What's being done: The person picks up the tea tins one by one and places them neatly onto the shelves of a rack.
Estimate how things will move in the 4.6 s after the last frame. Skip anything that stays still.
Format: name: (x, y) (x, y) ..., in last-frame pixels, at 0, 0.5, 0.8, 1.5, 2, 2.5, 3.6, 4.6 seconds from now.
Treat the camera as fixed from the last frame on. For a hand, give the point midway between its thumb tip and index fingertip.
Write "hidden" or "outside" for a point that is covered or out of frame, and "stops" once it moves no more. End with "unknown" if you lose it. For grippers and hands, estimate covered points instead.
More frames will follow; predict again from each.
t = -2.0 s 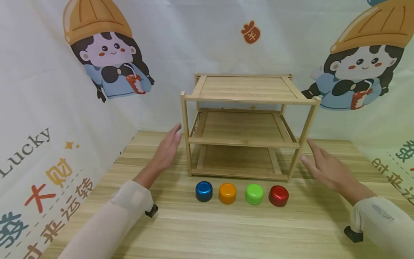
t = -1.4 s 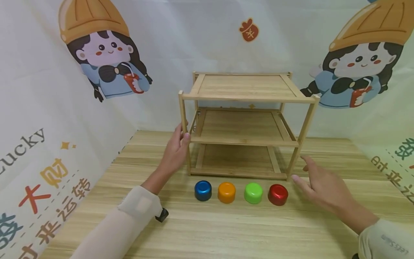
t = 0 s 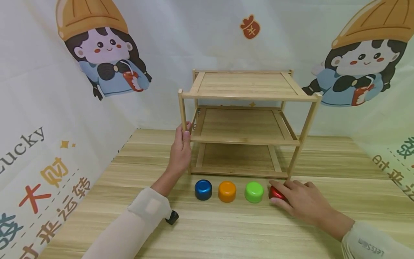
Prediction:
red tea tin: (278, 193) (281, 189) (286, 184) (285, 152) (290, 122) (299, 90) (291, 86) (290, 85)
right hand: (261, 187) (264, 183) (268, 177) (267, 148) (271, 118) (281, 88) (273, 83) (277, 77)

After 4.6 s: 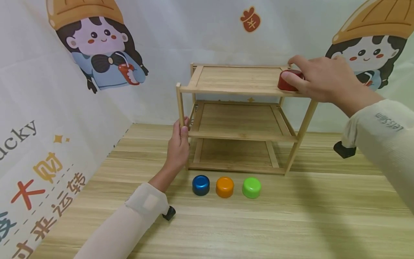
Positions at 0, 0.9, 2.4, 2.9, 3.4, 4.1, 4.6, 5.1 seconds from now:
right hand: (277, 72) (272, 105) (239, 178) (239, 182) (239, 183) (240, 181) (240, 179) (240, 176)

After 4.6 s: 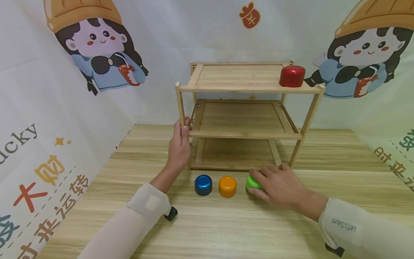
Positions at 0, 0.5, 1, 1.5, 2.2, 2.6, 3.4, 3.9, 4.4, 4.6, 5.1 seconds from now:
green tea tin: (255, 184) (256, 180) (255, 174) (251, 168) (254, 150) (258, 139) (264, 119) (265, 101) (265, 83) (263, 79) (264, 70)
right hand: (242, 178) (242, 176) (242, 171) (238, 163) (240, 146) (245, 135) (251, 117) (252, 101) (252, 83) (249, 79) (250, 70)

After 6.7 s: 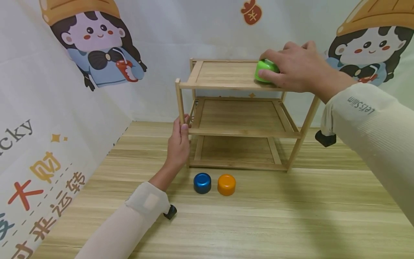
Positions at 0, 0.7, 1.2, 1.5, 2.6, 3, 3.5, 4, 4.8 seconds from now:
right hand: (251, 70) (251, 72) (252, 71) (257, 62) (257, 115) (247, 139) (234, 155) (224, 165) (217, 174)

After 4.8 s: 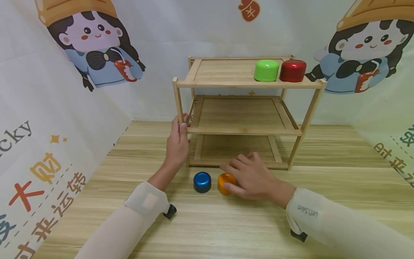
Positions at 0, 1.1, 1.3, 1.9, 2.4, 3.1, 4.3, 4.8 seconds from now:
orange tea tin: (226, 183) (226, 183) (226, 183) (226, 184) (226, 184) (227, 186) (230, 164) (232, 149)
right hand: (216, 173) (214, 179) (214, 180) (214, 180) (214, 181) (215, 182) (218, 161) (219, 147)

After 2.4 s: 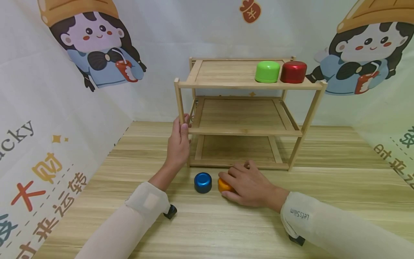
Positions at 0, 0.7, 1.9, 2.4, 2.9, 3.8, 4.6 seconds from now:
orange tea tin: (227, 184) (228, 187) (231, 164) (233, 150) (236, 128) (243, 91) (242, 65)
right hand: (215, 181) (216, 182) (219, 161) (220, 148) (223, 128) (229, 92) (228, 67)

